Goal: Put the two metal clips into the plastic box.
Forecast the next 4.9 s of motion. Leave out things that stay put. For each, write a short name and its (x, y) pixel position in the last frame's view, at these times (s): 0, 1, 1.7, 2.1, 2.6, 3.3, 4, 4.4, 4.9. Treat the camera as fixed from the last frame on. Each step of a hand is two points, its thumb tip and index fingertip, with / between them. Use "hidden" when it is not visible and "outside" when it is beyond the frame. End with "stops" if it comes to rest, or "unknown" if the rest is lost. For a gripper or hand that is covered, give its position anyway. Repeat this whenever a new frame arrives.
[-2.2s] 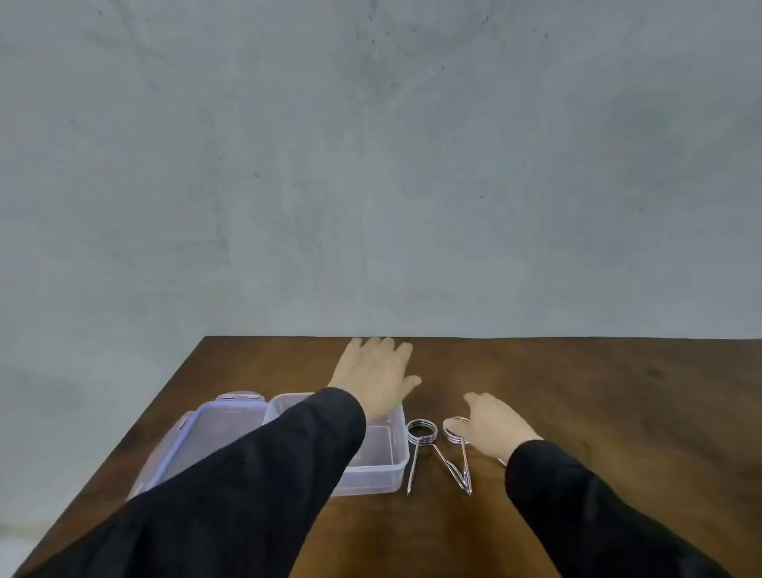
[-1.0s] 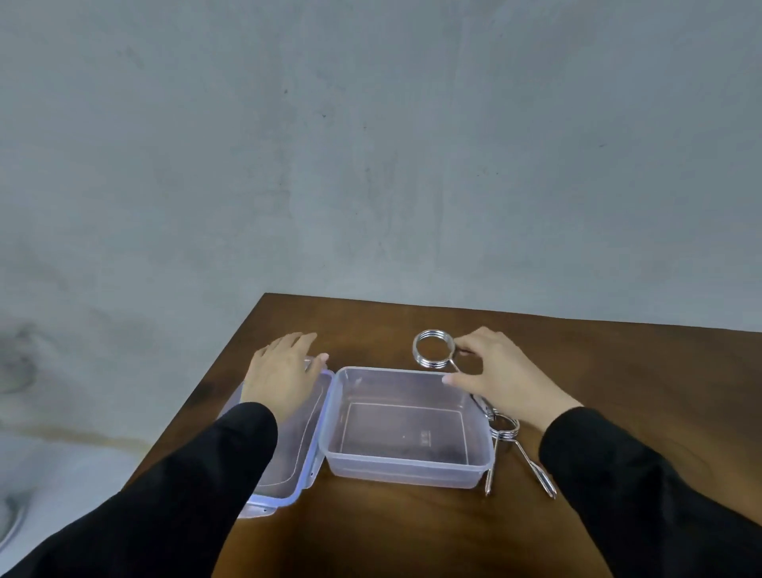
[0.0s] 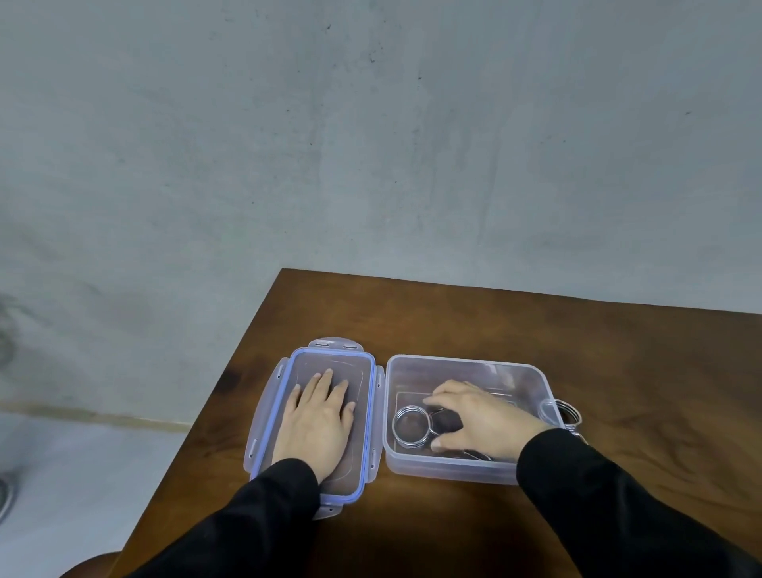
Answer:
metal spring clip: (570, 425) (570, 425) (584, 430) (597, 401) (469, 377) (431, 421) (432, 417) (431, 419) (427, 420)
right hand: (429, 439)/(420, 399) (554, 458)/(603, 435) (580, 454)/(602, 426) (595, 425)/(616, 399) (484, 410)/(470, 361) (444, 443)/(425, 399) (440, 438)/(424, 397) (425, 427)/(414, 392) (418, 426)/(407, 389)

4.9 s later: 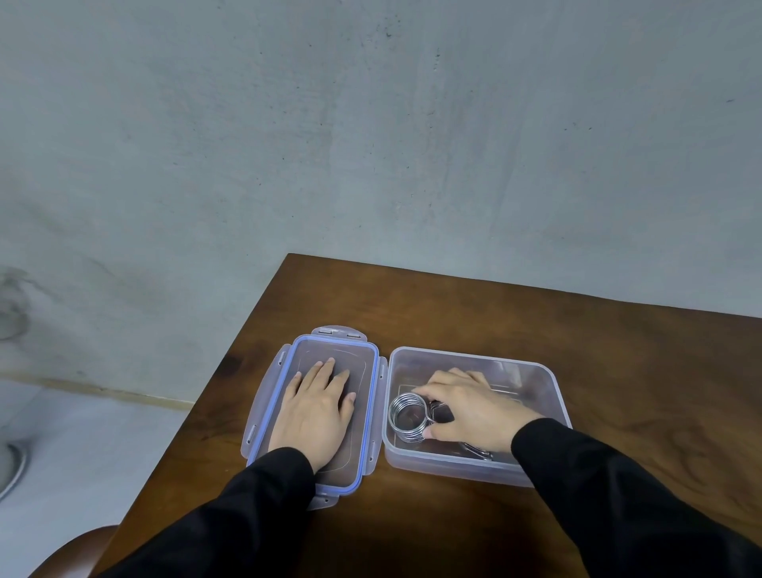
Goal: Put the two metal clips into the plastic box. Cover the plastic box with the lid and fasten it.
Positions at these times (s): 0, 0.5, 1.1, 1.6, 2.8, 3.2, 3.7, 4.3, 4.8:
clear plastic lid with blue rim: (317, 414) (317, 414) (317, 414) (318, 412) (488, 379) (481, 410) stops
left hand: (351, 387)/(345, 365) (351, 387)/(346, 365) (349, 392)/(346, 370) (305, 496)/(314, 493) (383, 340)/(375, 372) (388, 373)/(385, 398) (388, 370)/(384, 401) (409, 390)/(384, 358) (401, 388)/(395, 362)
right hand: (420, 421)/(410, 383) (421, 434)/(410, 385) (455, 372)/(442, 364) (419, 432)/(407, 415) (602, 389)/(593, 392) (577, 405)/(571, 393) (577, 407)/(571, 394) (565, 413)/(563, 394) (560, 415)/(551, 394)

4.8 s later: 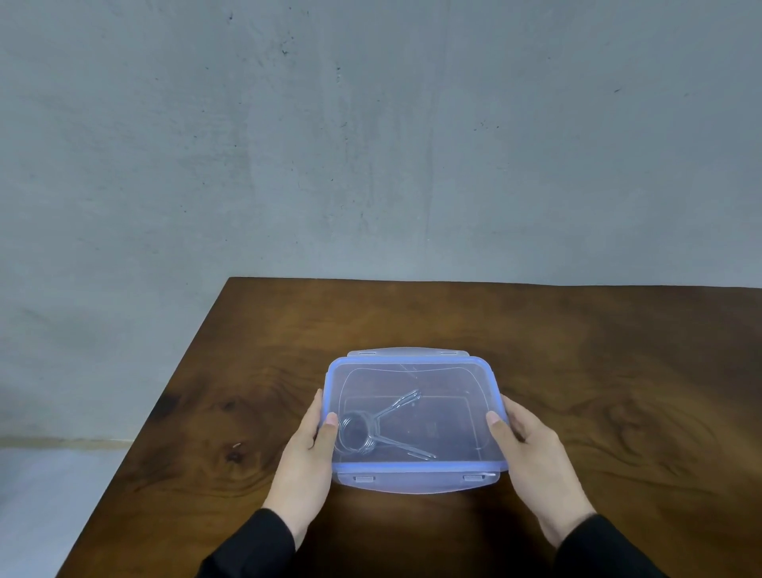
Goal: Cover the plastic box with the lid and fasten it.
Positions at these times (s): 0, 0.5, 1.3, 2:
left hand: (332, 408)/(329, 382) (382, 365)/(384, 350) (382, 361)/(384, 343) (380, 477)/(379, 414)
right hand: (491, 412)/(484, 392) (440, 370)/(436, 347) (443, 365)/(435, 340) (455, 476)/(438, 424)

